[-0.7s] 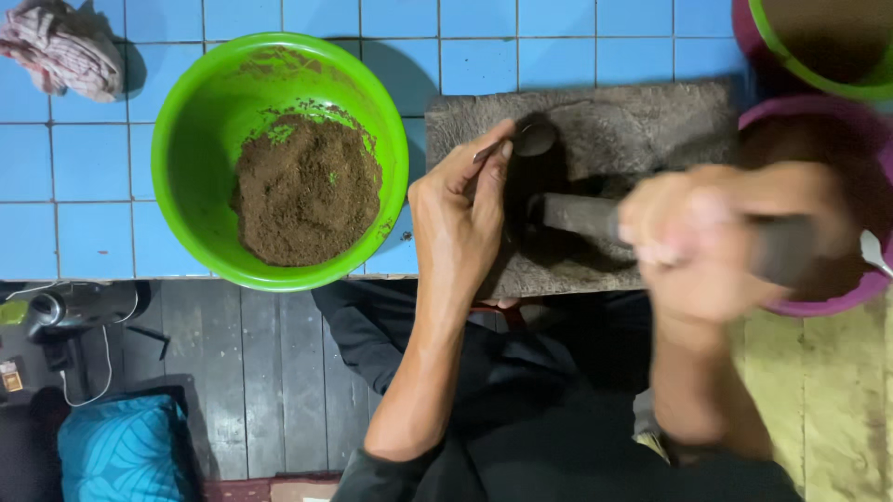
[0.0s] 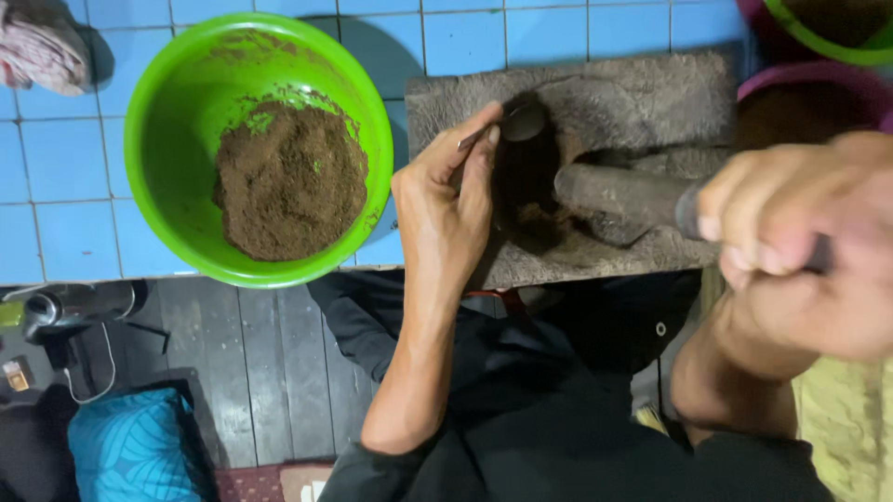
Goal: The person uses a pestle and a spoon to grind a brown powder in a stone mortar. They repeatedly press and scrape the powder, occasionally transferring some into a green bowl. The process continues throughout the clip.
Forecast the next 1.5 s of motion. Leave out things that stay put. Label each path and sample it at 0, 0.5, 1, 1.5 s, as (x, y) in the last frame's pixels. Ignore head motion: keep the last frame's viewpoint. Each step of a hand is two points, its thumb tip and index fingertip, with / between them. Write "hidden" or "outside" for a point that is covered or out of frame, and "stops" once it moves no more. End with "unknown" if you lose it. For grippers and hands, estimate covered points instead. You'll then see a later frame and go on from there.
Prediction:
long dark pestle: (684, 206) (672, 202) (702, 163) (747, 254)
metal spoon: (502, 128) (502, 130) (506, 126) (581, 122)
left hand: (487, 140)/(499, 111) (488, 142)/(500, 114) (489, 138)/(501, 111) (565, 130)/(583, 92)
right hand: (740, 242)/(779, 268) (672, 150)/(674, 162) (760, 104)/(749, 127) (763, 281)/(798, 361)

